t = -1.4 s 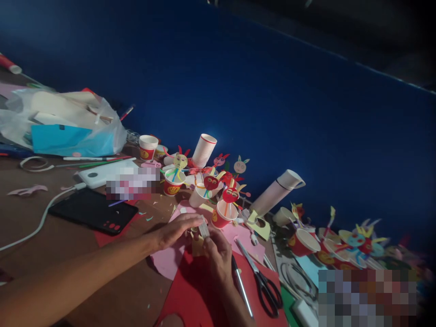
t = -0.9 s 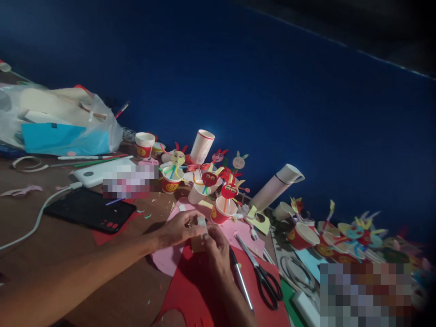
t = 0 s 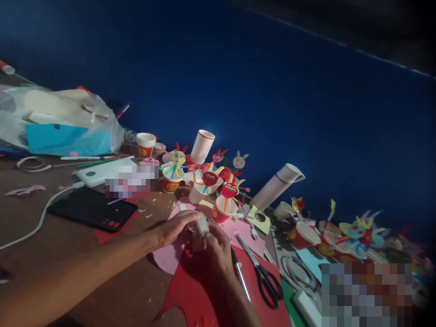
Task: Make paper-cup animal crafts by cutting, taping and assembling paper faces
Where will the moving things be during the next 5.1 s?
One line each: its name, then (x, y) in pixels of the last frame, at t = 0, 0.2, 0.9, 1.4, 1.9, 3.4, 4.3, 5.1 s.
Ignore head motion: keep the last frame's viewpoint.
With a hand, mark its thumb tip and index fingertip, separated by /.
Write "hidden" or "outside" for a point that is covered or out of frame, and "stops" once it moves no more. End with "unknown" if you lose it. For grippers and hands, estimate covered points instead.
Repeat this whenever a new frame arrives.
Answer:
small roll of clear tape: (202, 225) (202, 224) (201, 226) (210, 219) (204, 222) (202, 220) (201, 223) (203, 228)
left hand: (202, 213)/(202, 224) (201, 210)/(204, 232) (204, 213)/(202, 231) (199, 203)/(210, 218) (207, 224)/(209, 221) (208, 226)/(204, 225) (204, 226)/(203, 223) (198, 221)/(202, 229)

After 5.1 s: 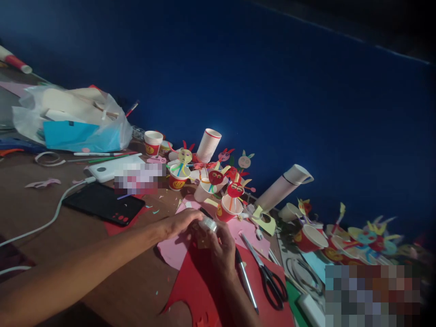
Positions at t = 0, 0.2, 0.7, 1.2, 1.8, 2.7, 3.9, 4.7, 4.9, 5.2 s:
small roll of clear tape: (208, 225) (210, 227) (210, 231) (205, 235) (205, 236) (205, 237) (205, 235) (212, 232) (212, 230) (210, 225)
left hand: (204, 219)/(207, 227) (206, 223)/(207, 232) (202, 230)/(211, 232) (201, 235)/(207, 232) (198, 237)/(210, 236) (198, 236)/(214, 236) (203, 232)/(214, 236) (209, 230)/(213, 230) (206, 227)/(209, 228) (205, 222)/(209, 221)
right hand: (210, 231)/(209, 226) (209, 232)/(207, 226) (208, 235)/(209, 227) (205, 239)/(204, 226) (205, 240)/(203, 240) (206, 239)/(203, 238) (208, 238)/(206, 239) (212, 235)/(211, 237) (211, 235)/(210, 234) (215, 234)/(210, 227)

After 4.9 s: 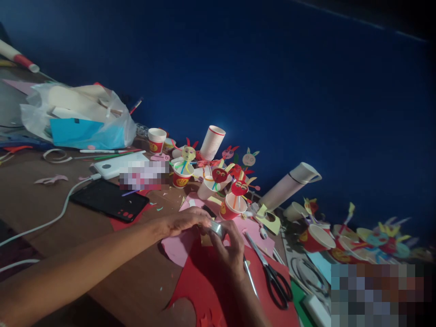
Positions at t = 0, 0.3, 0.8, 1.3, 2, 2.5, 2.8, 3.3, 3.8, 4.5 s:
small roll of clear tape: (216, 228) (214, 223) (213, 226) (214, 203) (220, 211) (216, 202) (211, 202) (209, 203) (217, 218) (215, 227)
left hand: (210, 225)/(213, 225) (209, 220)/(213, 219) (212, 227)/(216, 221) (209, 201)/(216, 202) (213, 210)/(222, 208) (210, 204)/(215, 201) (206, 204)/(211, 199) (204, 202)/(210, 198) (213, 215)/(217, 210) (209, 230)/(213, 225)
right hand: (215, 233)/(214, 232) (219, 233)/(213, 225) (217, 229)/(214, 230) (217, 226)/(213, 223) (217, 223)/(214, 224) (230, 218)/(228, 224) (225, 228)/(223, 234) (220, 232)/(218, 233) (221, 225)/(221, 210) (217, 233)/(219, 234)

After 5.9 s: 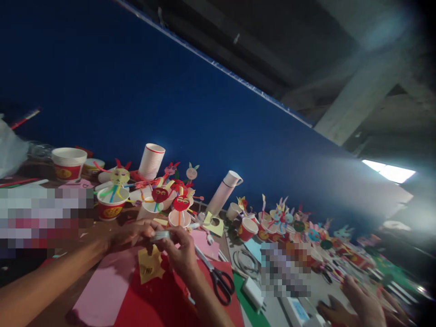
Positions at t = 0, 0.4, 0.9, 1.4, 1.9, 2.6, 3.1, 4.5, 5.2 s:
small roll of clear tape: (161, 236) (160, 229) (160, 235) (145, 243) (140, 242) (137, 245) (145, 241) (136, 252) (137, 248)
left hand: (155, 235)/(166, 239) (155, 227)/(166, 231) (153, 235)/(158, 235) (130, 250)/(138, 249) (138, 235)/(144, 241) (127, 248)/(137, 250) (148, 238)/(140, 249) (127, 250)/(140, 248) (126, 250)/(142, 249)
right hand: (165, 240)/(164, 235) (165, 234)/(163, 230) (161, 239)/(158, 232) (149, 242)/(147, 235) (142, 246)/(143, 233) (145, 250)/(138, 246) (143, 251)/(137, 245) (136, 256)/(134, 245) (140, 252)/(137, 245)

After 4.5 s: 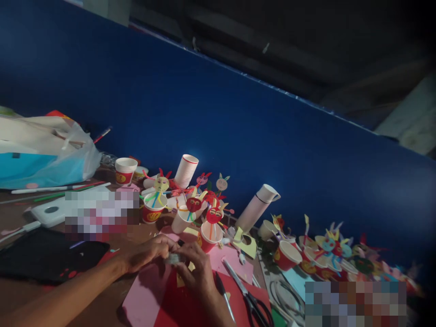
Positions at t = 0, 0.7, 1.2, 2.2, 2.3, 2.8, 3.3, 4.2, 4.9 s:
small roll of clear tape: (174, 259) (175, 255) (175, 254) (176, 251) (175, 253) (183, 252) (178, 250) (176, 254) (178, 251)
left hand: (167, 256)/(177, 256) (167, 256)/(180, 258) (168, 255)/(181, 258) (173, 250)/(177, 249) (171, 250)/(176, 250) (183, 251)/(186, 255) (169, 254)/(180, 251) (169, 261)/(184, 256) (168, 255)/(178, 253)
right hand: (175, 264)/(173, 252) (178, 260)/(174, 252) (179, 260)/(175, 254) (179, 260)/(180, 245) (179, 259)/(179, 246) (181, 256)/(179, 249) (182, 255)/(181, 246) (179, 261)/(174, 249) (180, 257)/(178, 248)

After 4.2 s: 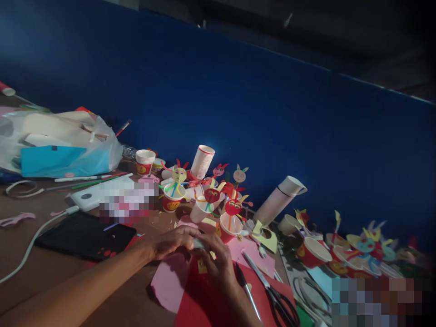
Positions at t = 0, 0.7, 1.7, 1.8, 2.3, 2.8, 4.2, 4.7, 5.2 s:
left hand: (191, 249)/(205, 245) (190, 243)/(199, 242) (195, 245)/(200, 242) (194, 246)/(199, 243) (193, 246)/(201, 243) (195, 240)/(201, 237) (198, 244)/(206, 237) (197, 241)/(203, 235) (198, 251)/(207, 231)
right hand: (200, 250)/(195, 239) (201, 246)/(199, 237) (197, 251)/(195, 244) (196, 252)/(194, 245) (201, 251)/(197, 244) (201, 249)/(197, 242) (200, 247)/(198, 242) (208, 247)/(202, 235) (204, 250)/(201, 246)

